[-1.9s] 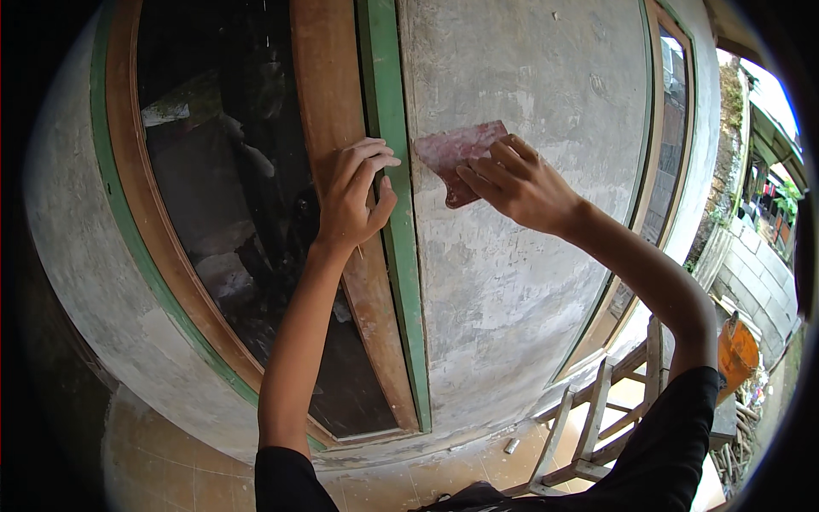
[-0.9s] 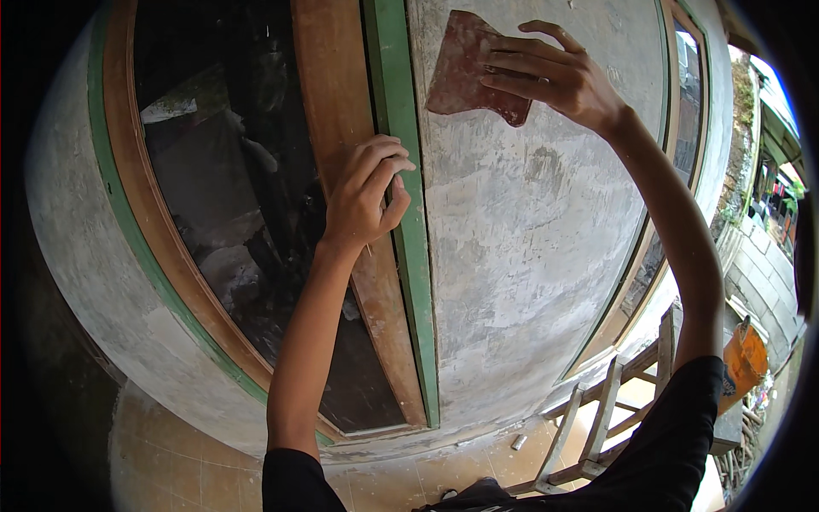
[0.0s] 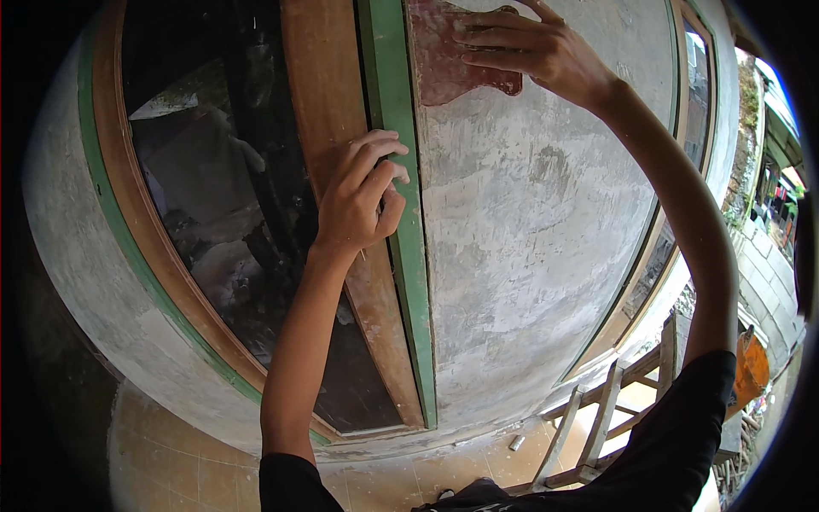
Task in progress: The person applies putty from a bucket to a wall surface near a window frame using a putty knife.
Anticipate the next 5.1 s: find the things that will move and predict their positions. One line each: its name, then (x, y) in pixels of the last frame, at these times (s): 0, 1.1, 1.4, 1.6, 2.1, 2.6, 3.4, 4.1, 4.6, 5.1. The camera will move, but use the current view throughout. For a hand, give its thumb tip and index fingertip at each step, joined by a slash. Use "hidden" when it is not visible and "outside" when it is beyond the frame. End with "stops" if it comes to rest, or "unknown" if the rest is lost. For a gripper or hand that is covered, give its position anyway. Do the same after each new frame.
red plastic putty scraper: (457, 54) (543, 41) (500, 64) (494, 77) (515, 32) (478, 70) (475, 73) (472, 76) (469, 293) (558, 244)
left hand: (388, 182)/(395, 180) (390, 181)/(394, 180) (390, 182)/(393, 181) (391, 181)/(394, 181) (390, 185)/(391, 186) (390, 183)/(390, 186) (390, 179)/(388, 185) (375, 177)/(379, 161) (374, 175)/(379, 149) (382, 179)/(400, 161)
right hand: (498, 64)/(469, 57) (575, 65)/(551, 42) (515, 66)/(509, 48) (500, 78)/(503, 56) (535, 52)/(520, 30) (497, 93)/(469, 71) (518, 3)/outside (500, 61)/(476, 55) (478, 308)/(468, 291) (577, 238)/(559, 242)

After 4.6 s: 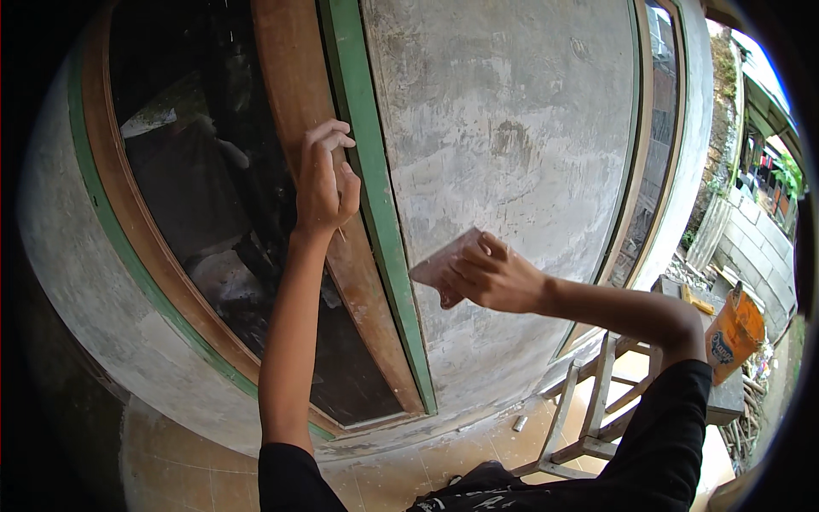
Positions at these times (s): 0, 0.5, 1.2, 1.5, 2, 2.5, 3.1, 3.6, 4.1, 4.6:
red plastic putty scraper: (448, 266) (522, 208) (412, 74) (410, 68) (418, 66) (442, 58) (410, 48) (462, 149) (572, 74) (582, 39)
left hand: (347, 162)/(350, 139) (355, 166)/(370, 148) (355, 174)/(362, 167) (356, 173)/(360, 170) (358, 174)/(359, 174) (361, 177)/(362, 178) (359, 176)/(358, 179) (357, 173)/(354, 177) (356, 165)/(351, 174) (376, 174)/(366, 167)
right hand: (459, 280)/(446, 264) (539, 199)/(524, 207) (447, 94)/(411, 76) (440, 88)/(409, 62) (446, 84)/(421, 62) (467, 80)/(443, 60) (440, 78)/(421, 66) (482, 173)/(460, 160) (586, 88)/(579, 74) (606, 51)/(596, 39)

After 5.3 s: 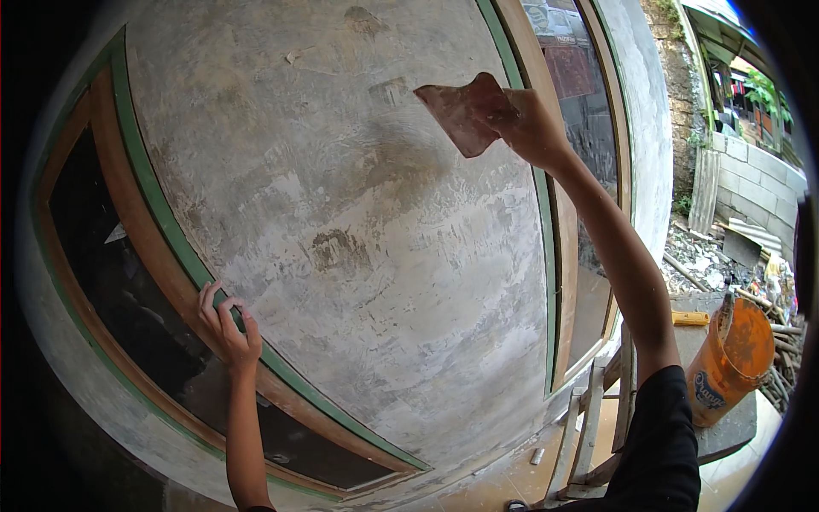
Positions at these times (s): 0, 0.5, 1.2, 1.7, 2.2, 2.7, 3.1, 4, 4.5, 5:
red plastic putty scraper: (466, 113) (405, 24) (406, 43) (480, 161) (453, 192) (434, 183) (441, 172) (468, 160) (466, 179) (476, 220)
right hand: (476, 116)/(475, 113) (410, 13)/(424, 15) (420, 54)/(414, 32) (502, 176)/(481, 165) (473, 214)/(451, 198) (456, 210)/(431, 193) (466, 178)/(449, 177) (493, 181)/(469, 165) (490, 163)/(476, 165) (497, 201)/(483, 203)

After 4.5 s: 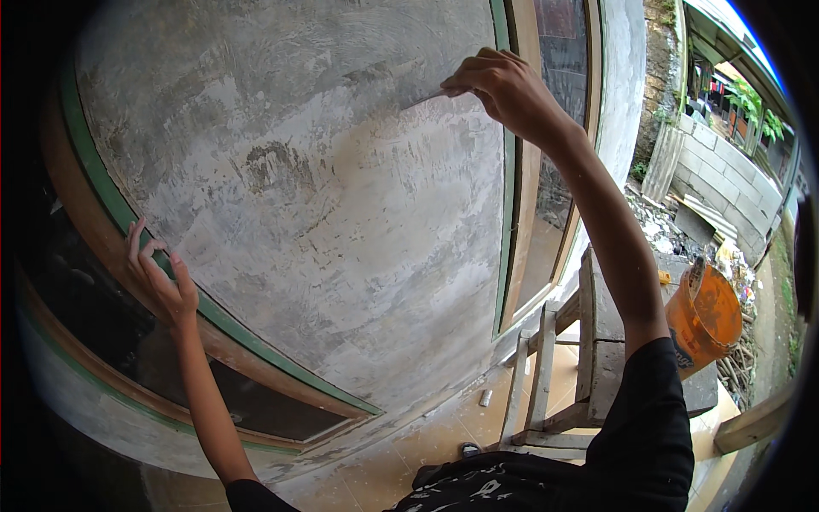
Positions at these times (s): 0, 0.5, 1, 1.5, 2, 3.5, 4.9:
red plastic putty scraper: (433, 96) (439, 142) (424, 58) outside (367, 9) hidden (329, 167)
right hand: (462, 81)/(446, 82) (464, 123)/(449, 123) (456, 74)/(431, 65) (452, 12)/(430, 2) (410, 9)/(386, 7) outside (335, 157)/(338, 157)

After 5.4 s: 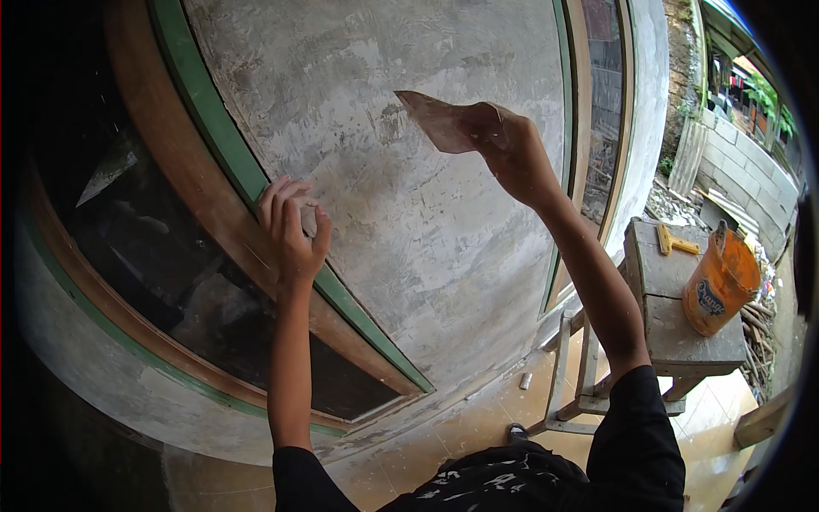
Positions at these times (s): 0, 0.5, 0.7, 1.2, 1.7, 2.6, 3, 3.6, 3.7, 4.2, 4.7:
red plastic putty scraper: (450, 123) (407, 140) (416, 147) (416, 151) (416, 125) (412, 136) (408, 165) (380, 92) (407, 116) (413, 104) (408, 188)
right hand: (464, 133)/(459, 120) (425, 165)/(402, 139) (434, 179)/(412, 155) (431, 181)/(409, 153) (426, 120)/(411, 105) (427, 168)/(410, 141) (429, 160)/(413, 161) (415, 107)/(395, 101) (419, 143)/(403, 128) (446, 101)/(416, 104) (427, 187)/(418, 177)

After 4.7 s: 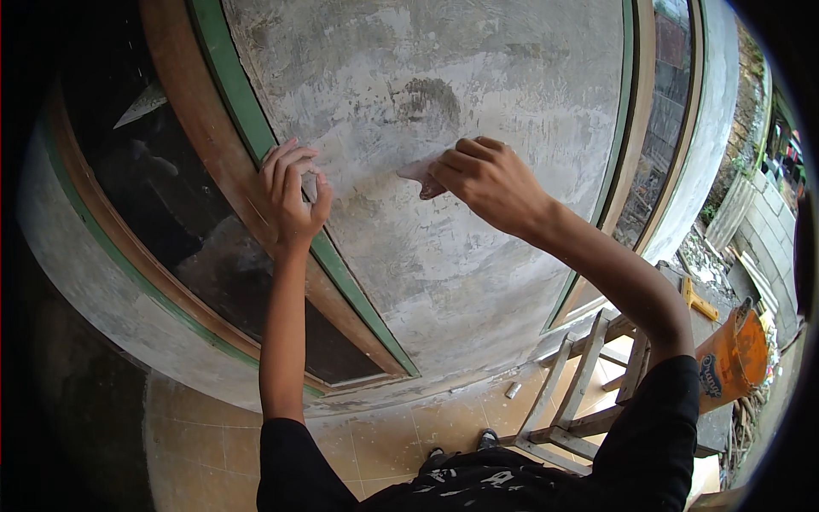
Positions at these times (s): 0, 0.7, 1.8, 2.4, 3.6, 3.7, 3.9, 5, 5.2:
red plastic putty scraper: (424, 174) (426, 108) (450, 124) (451, 112) (455, 178) (446, 182) (430, 107) (394, 7) (410, 80)
right hand: (444, 176)/(437, 164) (435, 138)/(422, 119) (482, 133)/(463, 125) (461, 149)/(446, 117) (466, 194)/(451, 174) (465, 186)/(450, 171) (449, 89)/(436, 88) (432, 25)/(414, 14) (428, 112)/(405, 87)

